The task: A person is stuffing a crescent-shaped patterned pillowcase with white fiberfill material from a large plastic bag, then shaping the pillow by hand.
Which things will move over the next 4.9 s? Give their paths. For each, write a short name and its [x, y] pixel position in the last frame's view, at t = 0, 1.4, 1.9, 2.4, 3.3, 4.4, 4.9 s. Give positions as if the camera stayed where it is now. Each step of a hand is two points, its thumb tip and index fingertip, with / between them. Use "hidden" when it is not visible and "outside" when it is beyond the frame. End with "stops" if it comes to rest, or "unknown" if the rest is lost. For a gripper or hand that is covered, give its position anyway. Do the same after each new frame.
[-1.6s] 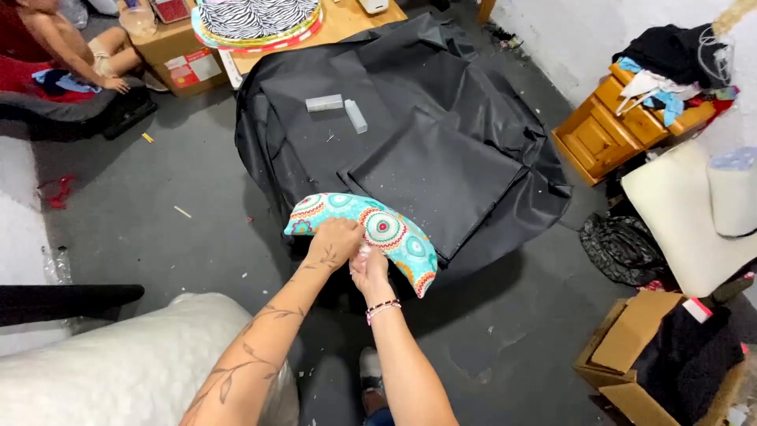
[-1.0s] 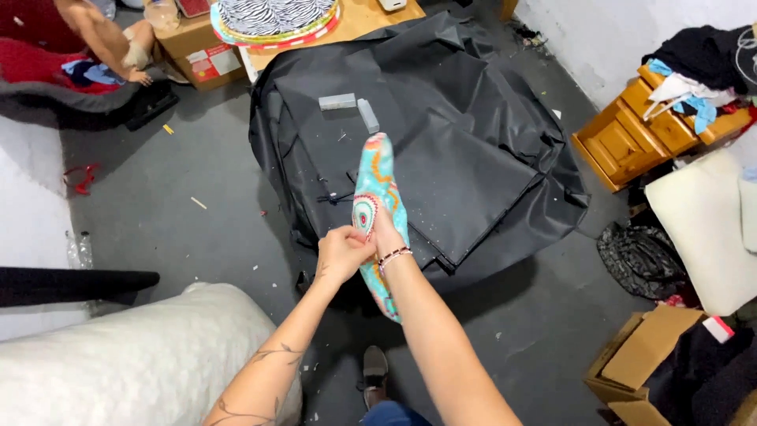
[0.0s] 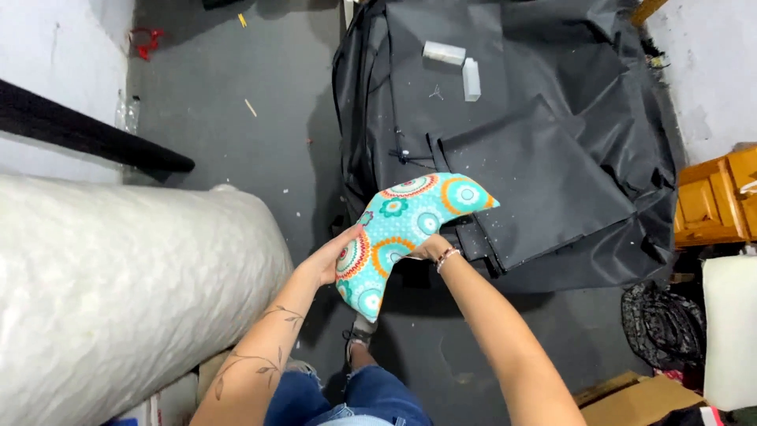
turquoise patterned crescent pillow: [400, 222] [416, 242] [437, 197] [448, 200] [384, 228] hidden hidden
left hand: [367, 226]/[366, 227] [396, 220]/[403, 222] [372, 192]/[385, 213] [391, 193]/[387, 212] [287, 255]/[300, 251] unknown
right hand: [404, 239]/[413, 242] [424, 245]/[441, 248] [436, 214]/[452, 218] [443, 212]/[450, 216] [413, 228]/[416, 221] outside outside

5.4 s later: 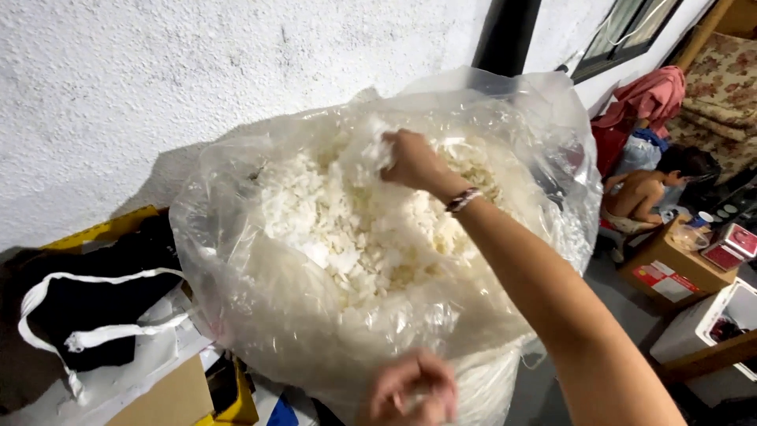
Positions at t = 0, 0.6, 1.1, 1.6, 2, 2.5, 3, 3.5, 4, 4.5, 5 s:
handful of white fiberfill: [369, 154] [446, 167] [391, 164] [397, 163] [400, 191] hidden hidden hidden [546, 207] outside outside
left hand: [449, 377]/[451, 384] [464, 161]/[455, 147] [402, 135]/[400, 159] [381, 136]/[381, 153] [388, 147]/[397, 167] [401, 147]/[425, 174] [404, 136]/[446, 172] [409, 144]/[463, 191] [485, 222]/[468, 198] outside outside
right hand: [382, 178]/[384, 141] [443, 152]/[425, 172] [425, 177]/[430, 171] [409, 212]/[400, 188] [401, 228]/[380, 177] [391, 188]/[390, 169] [393, 208]/[392, 176] [404, 193]/[413, 185] [560, 180]/[542, 209] outside outside

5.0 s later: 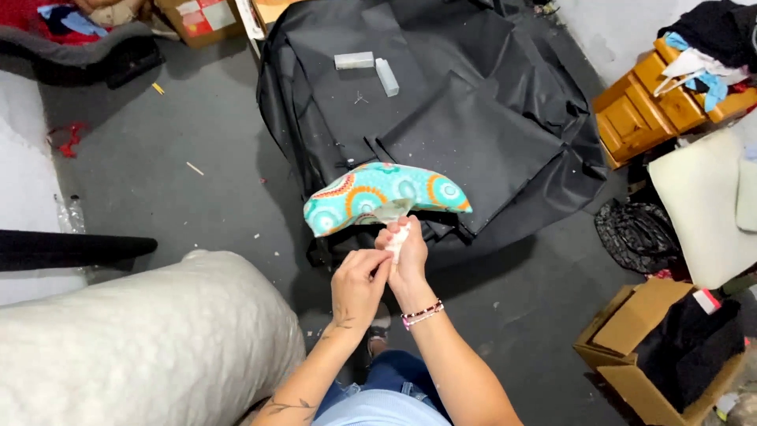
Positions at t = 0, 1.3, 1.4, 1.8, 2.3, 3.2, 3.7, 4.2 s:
turquoise patterned crescent pillow: [384, 192] [385, 184] [388, 186] [375, 190] [354, 231] [360, 245] [353, 273] [369, 257]
handful of white fiberfill: [397, 241] [394, 212] [396, 214] hidden hidden hidden hidden hidden
left hand: [388, 261]/[391, 256] [384, 204]/[380, 205] [388, 205]/[387, 205] [384, 212]/[385, 207] [318, 227]/[343, 238] [324, 246]/[351, 255] [336, 254]/[347, 263] [356, 224]/[361, 236]
right hand: [408, 217]/[404, 226] [391, 207]/[390, 206] [392, 205]/[390, 201] [384, 201]/[381, 198] [400, 215]/[399, 216] [413, 262]/[418, 266] [409, 278]/[417, 282] [366, 253]/[376, 257]

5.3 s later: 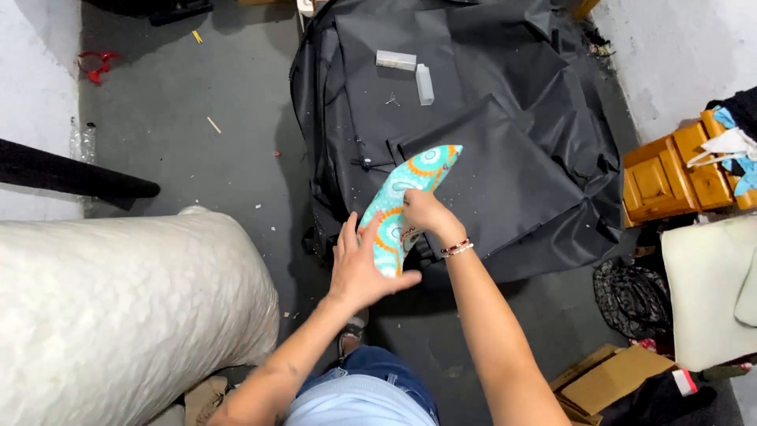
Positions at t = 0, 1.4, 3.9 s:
left hand: [417, 273]/[376, 212] [365, 231]/[375, 208] unknown
right hand: [408, 206]/[408, 208] [401, 206]/[400, 208] outside

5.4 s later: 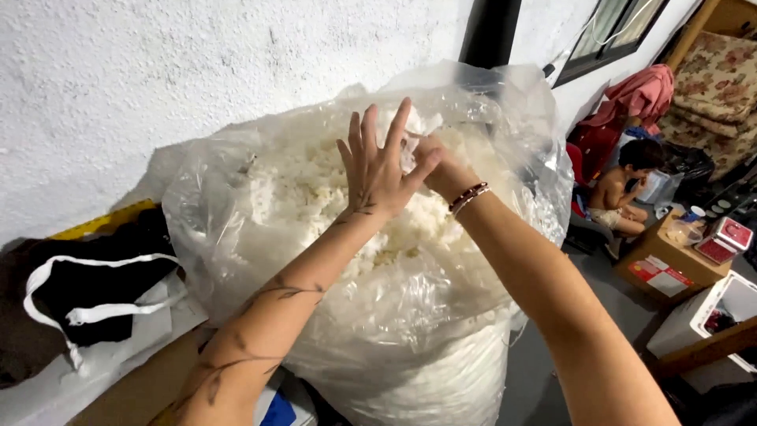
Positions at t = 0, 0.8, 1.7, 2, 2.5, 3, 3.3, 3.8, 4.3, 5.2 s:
handful of white fiberfill: [416, 140] [383, 140] hidden hidden hidden [529, 155] [682, 338] outside outside hidden
left hand: [438, 148]/[402, 100] [389, 124]/[385, 151] [355, 132]/[377, 143] [370, 132]/[407, 141] [370, 104]/[446, 147] [446, 158]/[442, 166] [686, 392]/[685, 355] outside outside outside
right hand: [380, 159]/[390, 146] [410, 110]/[378, 156] [376, 175]/[360, 128] [372, 177]/[360, 142] [389, 167]/[390, 159] [527, 131]/[504, 159] [704, 296]/[690, 326] outside outside outside

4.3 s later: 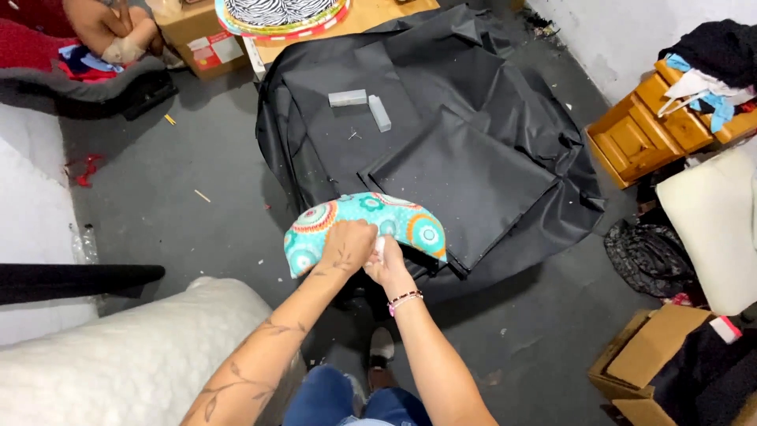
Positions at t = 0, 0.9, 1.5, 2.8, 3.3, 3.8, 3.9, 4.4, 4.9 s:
turquoise patterned crescent pillow: [367, 217] [349, 197] [349, 197] [349, 206] [355, 204] [378, 197] [388, 202] [378, 197] [380, 193]
left hand: [368, 238]/[364, 242] [342, 193]/[338, 191] [341, 200]/[340, 195] [324, 171]/[332, 178] [339, 212]/[359, 229] [367, 240]/[369, 241] [368, 255]/[367, 248] [350, 209]/[356, 189] [358, 216]/[360, 192]
right hand: [373, 234]/[376, 239] [362, 199]/[361, 207] [348, 214]/[358, 209] [372, 216]/[367, 213] [353, 196]/[341, 192] [374, 212]/[370, 214] [379, 220]/[376, 225] [379, 213]/[368, 215] [384, 196]/[375, 193]

